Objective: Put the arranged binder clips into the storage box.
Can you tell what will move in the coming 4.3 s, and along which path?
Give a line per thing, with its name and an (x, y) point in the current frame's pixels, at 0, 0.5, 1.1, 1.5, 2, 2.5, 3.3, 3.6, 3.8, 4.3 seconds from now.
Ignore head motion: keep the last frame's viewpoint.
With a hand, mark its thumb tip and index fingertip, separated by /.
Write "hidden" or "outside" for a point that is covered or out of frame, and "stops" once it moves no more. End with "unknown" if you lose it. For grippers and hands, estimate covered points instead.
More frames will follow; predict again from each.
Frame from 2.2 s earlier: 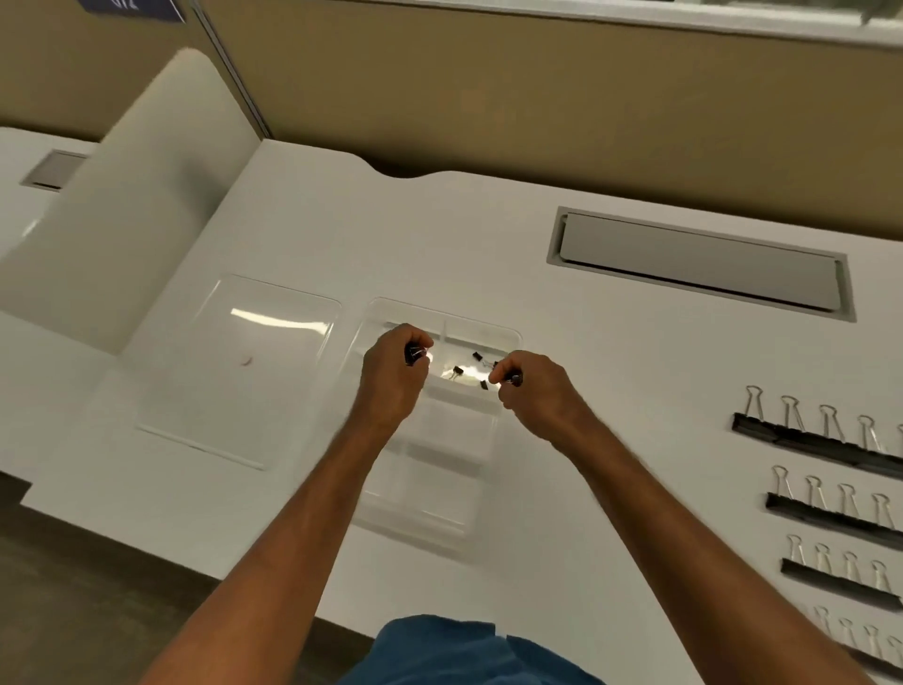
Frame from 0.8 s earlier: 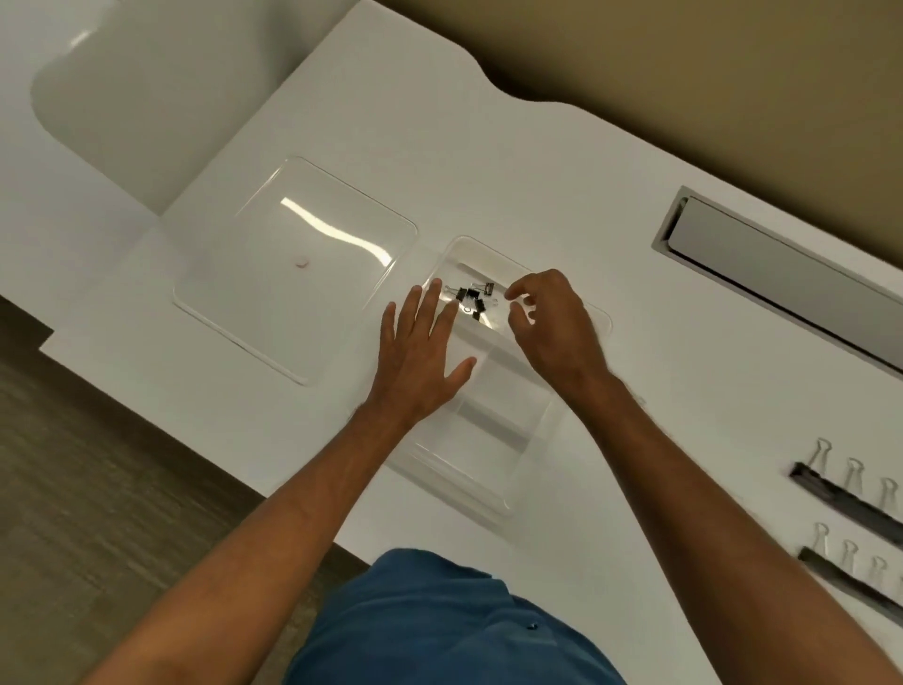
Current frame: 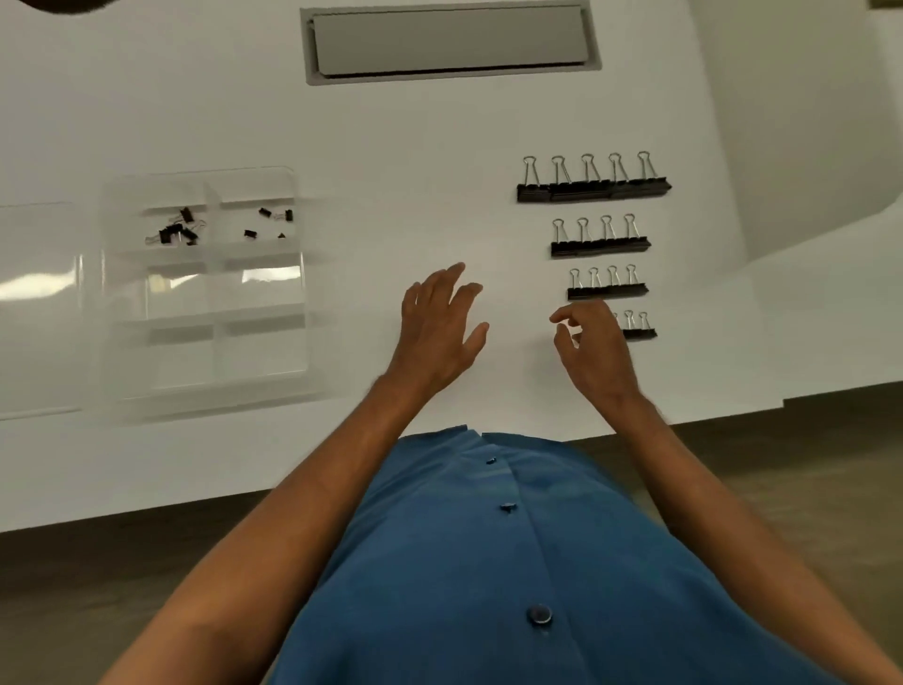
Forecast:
bunch of small black binder clips: (599, 324) (599, 324) (603, 338) (616, 336) (610, 337) (581, 332) (415, 303) (298, 298) (264, 294) (275, 297)
bunch of small black binder clips: (641, 333) (641, 333) (659, 337) (634, 334) (641, 333) (616, 336) (526, 312) (423, 286) (363, 272) (285, 271)
left hand: (481, 326)/(472, 290) (604, 354)/(602, 327) (582, 346)/(597, 327) (609, 341)/(620, 316) (600, 345)/(602, 334) (586, 337)/(586, 326) (413, 308)/(415, 296) (299, 305)/(300, 293) (261, 303)/(265, 292) (254, 293)/(252, 274)
right hand: (564, 329)/(555, 320) (653, 351)/(647, 321) (663, 343)/(657, 325) (640, 341)/(632, 320) (641, 340)/(639, 327) (621, 346)/(613, 328) (508, 320)/(501, 310) (405, 295)/(397, 285) (347, 281)/(337, 273) (280, 271)/(269, 270)

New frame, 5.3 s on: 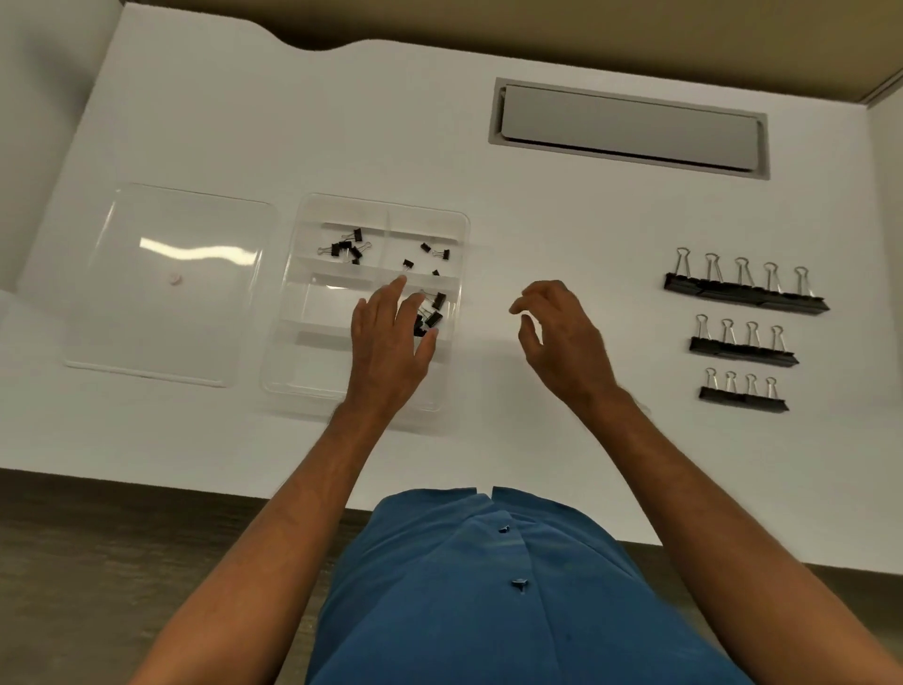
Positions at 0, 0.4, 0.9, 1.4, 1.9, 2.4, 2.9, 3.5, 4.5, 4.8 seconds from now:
bunch of medium black binder clips: (721, 397) (721, 397) (721, 397) (726, 402) (745, 401) (737, 411) (741, 423) (637, 396) (353, 305) (357, 311)
bunch of medium black binder clips: (765, 404) (765, 404) (765, 404) (775, 402) (749, 401) (749, 406) (756, 417) (693, 404) (434, 324) (383, 300)
left hand: (436, 330)/(426, 299) (616, 368)/(616, 351) (742, 404)/(740, 389) (722, 402)/(724, 392) (755, 404)/(752, 392) (730, 420)/(735, 409) (740, 428)/(746, 416) (648, 402)/(651, 391) (352, 310)/(353, 300) (338, 312)/(325, 288)
right hand: (539, 325)/(524, 315) (702, 394)/(692, 382) (783, 425)/(775, 396) (786, 413)/(782, 388) (762, 415)/(754, 396) (759, 418)/(757, 405) (762, 424)/(761, 414) (689, 408)/(689, 394) (418, 333)/(412, 317) (369, 304)/(358, 294)

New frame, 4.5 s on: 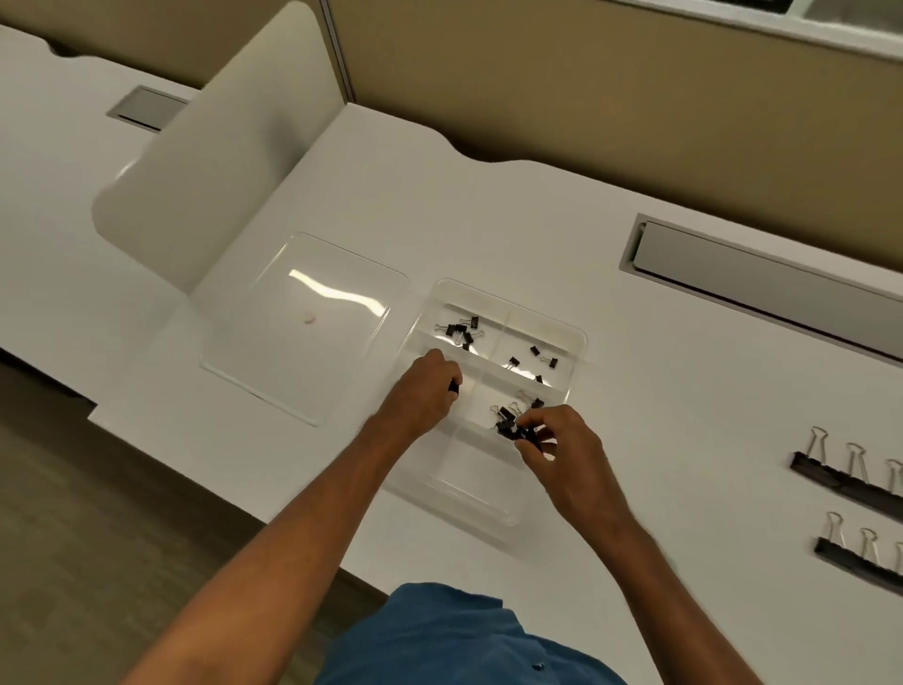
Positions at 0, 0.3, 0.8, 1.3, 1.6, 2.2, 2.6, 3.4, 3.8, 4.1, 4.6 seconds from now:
bunch of medium black binder clips: (453, 386) (457, 394) (432, 394) stops
bunch of medium black binder clips: (533, 435) (490, 395) (439, 388) (450, 391) stops
bunch of large black binder clips: (847, 559) (847, 559) (847, 559) (847, 559) (847, 559) (847, 559) (849, 559) (888, 577) (874, 574) (855, 575) (628, 512)
bunch of large black binder clips: (889, 580) (889, 580) (889, 580) (889, 580) (889, 580) (889, 580) outside (877, 575) outside outside (724, 530)
left hand: (453, 392)/(457, 383) (442, 393)/(438, 367) (434, 415)/(408, 378) (526, 434)/(518, 396) (681, 506)/(684, 468) (871, 602)/(873, 573) (840, 568)/(851, 552) (893, 582)/(896, 568) (863, 577)/(881, 573) (843, 582)/(861, 576) (630, 529)/(642, 508)
right hand: (517, 442)/(516, 424) (478, 398)/(471, 385) (448, 397)/(431, 379) (659, 482)/(649, 469) (827, 593)/(821, 578) outside outside outside outside outside (723, 546)/(725, 520)

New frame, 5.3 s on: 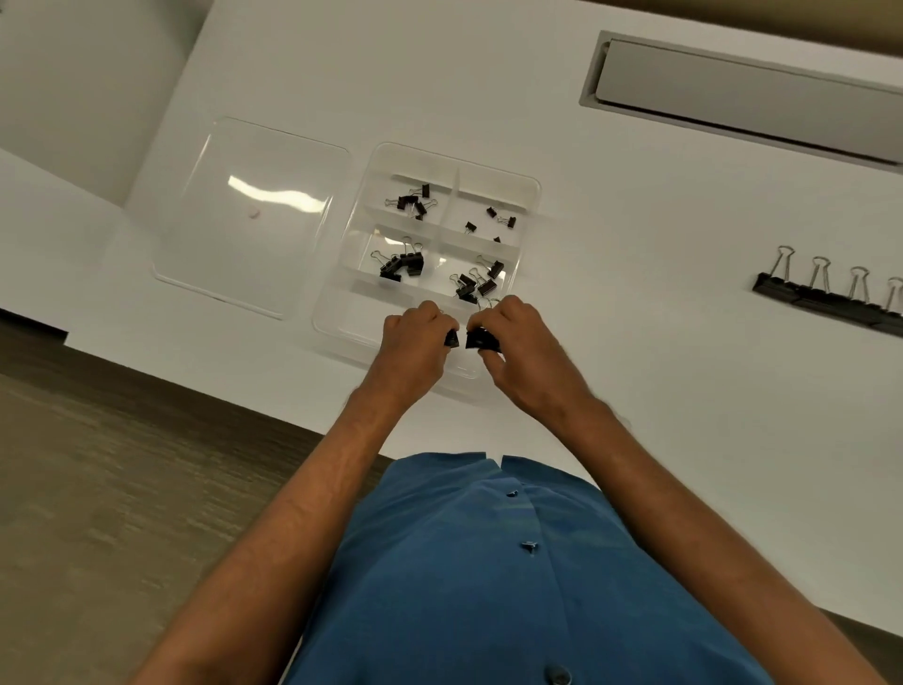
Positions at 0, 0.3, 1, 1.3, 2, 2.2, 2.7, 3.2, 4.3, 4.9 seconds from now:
bunch of large black binder clips: (451, 338) (451, 339) (450, 350) (444, 350) (433, 349) stops
bunch of large black binder clips: (483, 339) (466, 341) (463, 351) stops
bunch of extra-large black binder clips: (792, 292) (792, 292) (792, 292) (792, 292) (792, 292) (792, 292) (792, 292) (806, 293) (826, 307) (821, 309)
bunch of extra-large black binder clips: (871, 316) (871, 316) (871, 316) (871, 316) (871, 316) (871, 316) (871, 316) (898, 318) (873, 319) (852, 306)
left hand: (444, 348)/(455, 330) (442, 344)/(451, 328) (444, 349)/(448, 319) (501, 344)/(502, 316) (763, 341)/(772, 313) (809, 328)/(819, 303) (786, 300)/(800, 285) (799, 294)/(815, 278) (811, 307)/(835, 302) (792, 310)/(819, 303)
right hand: (486, 350)/(472, 329) (473, 354)/(459, 333) (480, 354)/(463, 332) (564, 352)/(557, 333) (855, 389)/(856, 370) outside outside outside outside/(898, 311) (893, 323)/(875, 297)

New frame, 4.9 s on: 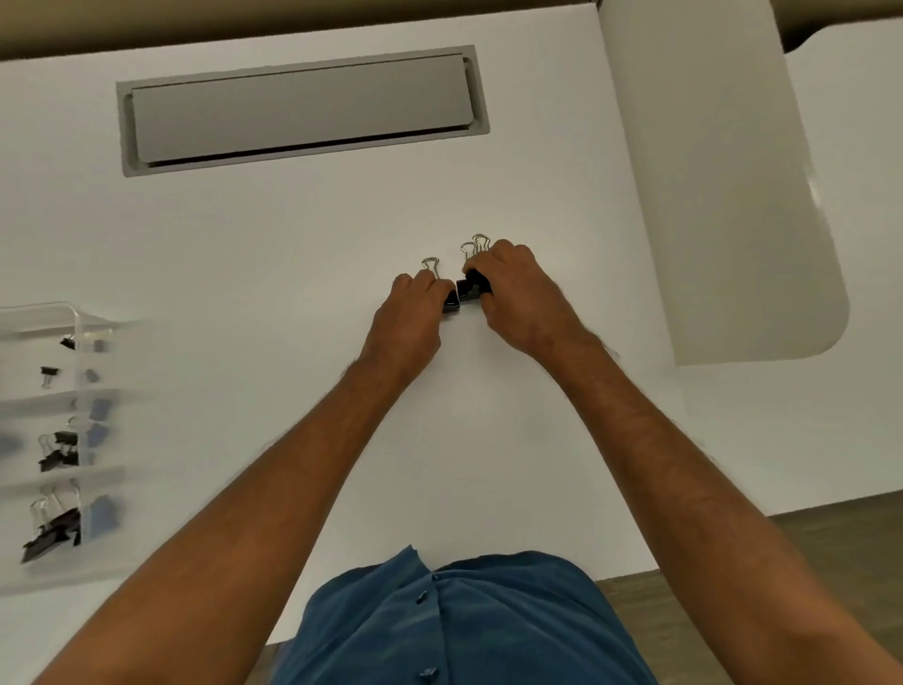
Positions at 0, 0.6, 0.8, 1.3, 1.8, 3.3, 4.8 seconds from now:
bunch of extra-large black binder clips: (449, 299) (412, 334) (381, 351) (199, 448) outside outside outside
bunch of extra-large black binder clips: (476, 284) (463, 291) (460, 306) (305, 377) (3, 468) outside outside
left hand: (415, 316)/(440, 297) (384, 356)/(409, 333) (352, 378)/(379, 352) (163, 485)/(172, 452) outside outside outside
right hand: (497, 295)/(473, 276) (489, 302)/(465, 285) (482, 321)/(459, 304) (289, 401)/(271, 376) outside outside outside

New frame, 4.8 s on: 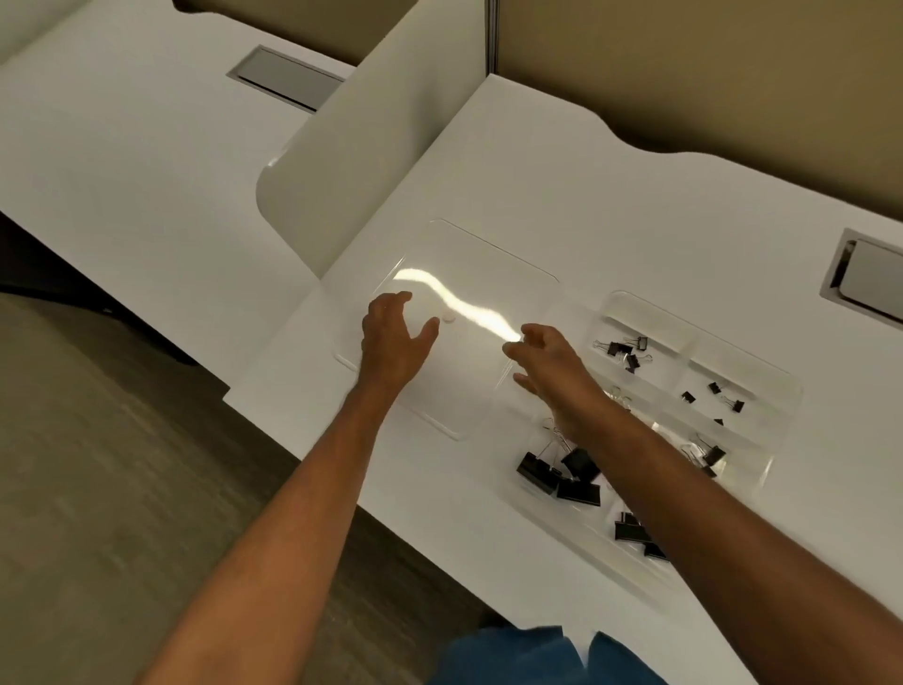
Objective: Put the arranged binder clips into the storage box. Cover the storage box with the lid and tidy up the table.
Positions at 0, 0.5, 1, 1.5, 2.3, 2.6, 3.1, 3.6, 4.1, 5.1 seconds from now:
clear plastic lid: (447, 323) (445, 324) (460, 267) (674, 213) (697, 449) (662, 443) (650, 431) stops
left hand: (435, 323)/(408, 297) (412, 311)/(376, 292) (400, 242)/(358, 234) (480, 203)/(512, 196) (624, 406)/(617, 373) (572, 403)/(577, 369) (563, 387)/(571, 358) (560, 386)/(560, 370) (593, 328)/(588, 341) (619, 290)/(598, 319)
right hand: (506, 344)/(523, 325) (497, 348)/(514, 346) (554, 278)/(555, 278) outside/(881, 272) (824, 537)/(859, 500) (767, 527)/(810, 497) (743, 498)/(780, 469) (702, 485)/(766, 465) (689, 479)/(749, 454) (715, 408)/(764, 384)

